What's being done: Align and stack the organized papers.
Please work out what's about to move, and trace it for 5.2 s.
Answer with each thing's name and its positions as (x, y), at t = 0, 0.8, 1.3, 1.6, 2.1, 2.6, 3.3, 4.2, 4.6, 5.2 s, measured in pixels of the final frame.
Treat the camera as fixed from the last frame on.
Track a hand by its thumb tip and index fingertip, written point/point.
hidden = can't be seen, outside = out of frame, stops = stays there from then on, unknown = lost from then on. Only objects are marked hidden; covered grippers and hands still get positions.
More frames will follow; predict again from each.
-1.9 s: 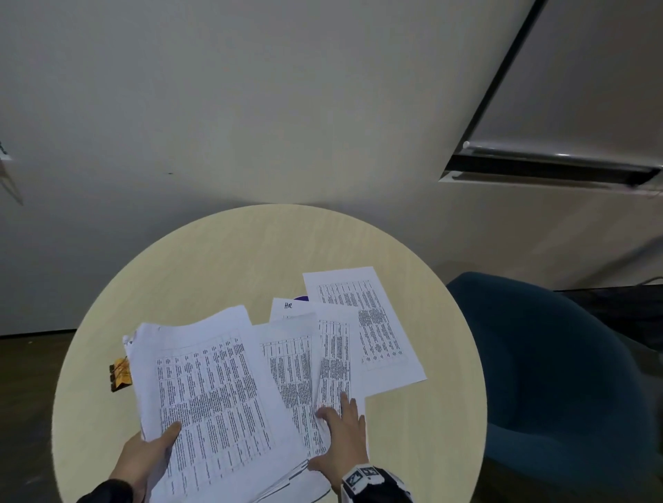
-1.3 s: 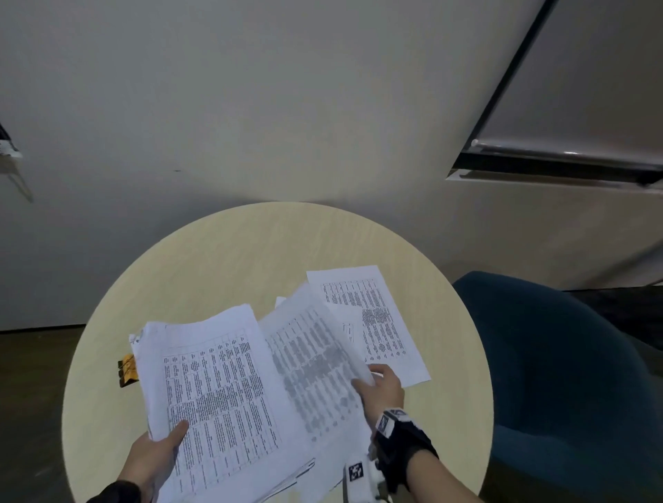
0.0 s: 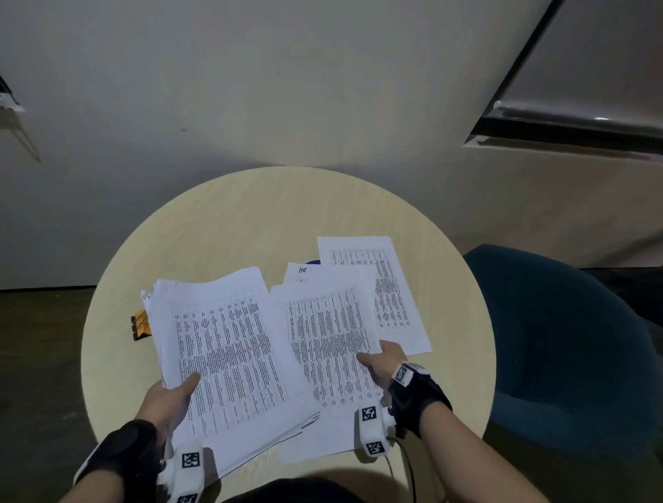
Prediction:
thick stack of printed papers: (228, 363) (229, 366) (229, 366) (230, 363) (228, 377) (264, 368) (296, 310) (314, 255) (324, 284) (321, 321)
printed paper sheet: (329, 347) (376, 301) (362, 303) (373, 289) (293, 329) (294, 317) hidden hidden hidden hidden
printed paper sheet: (380, 290) (380, 290) (344, 239) (367, 227) hidden hidden hidden hidden hidden hidden
left hand: (197, 373)/(193, 379) (199, 372)/(193, 374) (199, 374)/(195, 375) (195, 359)/(188, 368) (198, 355)/(205, 368) (241, 350)/(217, 380) (255, 304)/(264, 299) (278, 246)/(283, 239) (292, 264)/(294, 264) (250, 319)/(242, 320)
right hand: (359, 355)/(371, 350) (402, 309)/(413, 314) (373, 327)/(394, 330) (391, 308)/(399, 314) (308, 361)/(312, 346) (325, 357)/(338, 328) (336, 302)/(342, 295) (376, 209)/(441, 124) (377, 257)/(400, 262) (397, 313)/(415, 327)

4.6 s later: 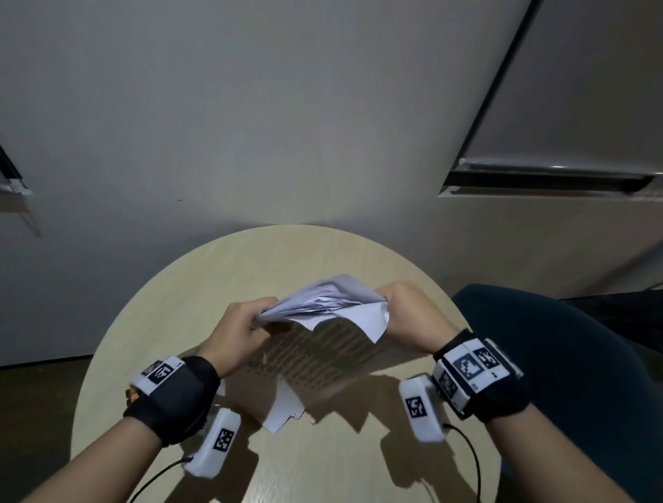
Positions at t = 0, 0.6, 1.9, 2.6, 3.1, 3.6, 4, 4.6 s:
thick stack of printed papers: (321, 342) (320, 379) (314, 357) (308, 372) (284, 354) (306, 349) (308, 351) (303, 346)
left hand: (290, 325)/(291, 324) (250, 382)/(241, 384) (252, 364)/(244, 352) (251, 383)/(236, 360) (231, 330)/(198, 304) (267, 349)/(267, 333) (270, 339)/(272, 325) (260, 342)/(260, 335)
right hand: (369, 312)/(390, 316) (394, 365)/(412, 378) (372, 373)/(372, 353) (377, 374)/(382, 344) (337, 342)/(332, 341) (344, 366)/(347, 347) (358, 330)/(364, 314) (383, 305)/(381, 300)

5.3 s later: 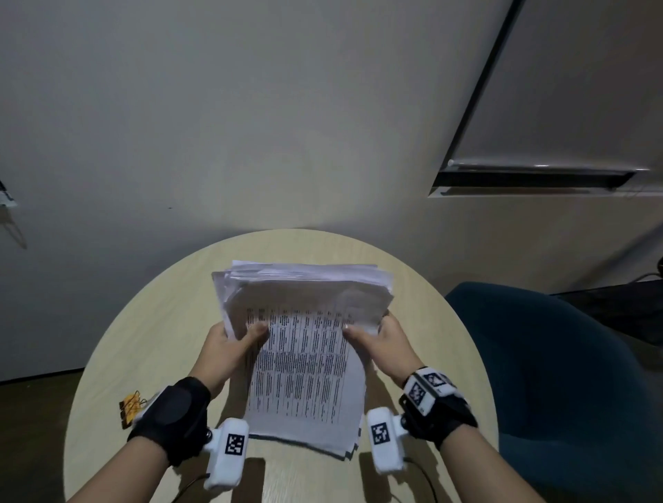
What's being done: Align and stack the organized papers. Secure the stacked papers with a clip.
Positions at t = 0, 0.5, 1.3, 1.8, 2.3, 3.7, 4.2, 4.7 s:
thick stack of printed papers: (302, 353) (294, 329) (301, 333) (313, 340) (311, 348) (331, 412) (330, 402) (315, 416)
orange binder clip: (131, 409) (131, 409) (131, 409) (131, 409) (131, 409) (131, 409) (131, 409) (171, 394)
left hand: (264, 320)/(262, 327) (269, 320)/(264, 314) (260, 318)/(260, 299) (252, 331)/(231, 313) (241, 353)/(227, 334) (308, 341)/(309, 334) (304, 351)/(300, 328) (156, 394)/(126, 388)
right hand: (344, 327)/(349, 303) (338, 329)/(342, 312) (349, 323)/(362, 298) (336, 286)/(327, 289) (388, 349)/(385, 336) (348, 473)/(354, 472) unknown

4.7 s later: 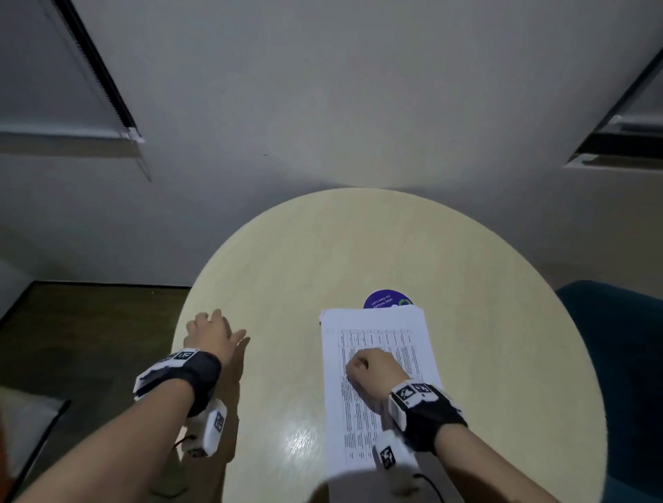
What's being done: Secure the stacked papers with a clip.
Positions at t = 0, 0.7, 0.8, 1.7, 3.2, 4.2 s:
thick stack of printed papers: (383, 404) (383, 404) (383, 404) (389, 386) stops
orange binder clip: (254, 337) (302, 333) (325, 327) (412, 350) (411, 302) (397, 309)
left hand: (240, 332)/(218, 320) (292, 341)/(294, 342) (307, 340)/(314, 335) (365, 341)/(355, 307) (369, 316)/(370, 318) (371, 319)/(362, 306)
right hand: (355, 368)/(350, 377) (307, 345)/(320, 327) (312, 332)/(329, 319) (413, 356)/(424, 342) (416, 300)/(417, 296) (419, 325)/(419, 292)

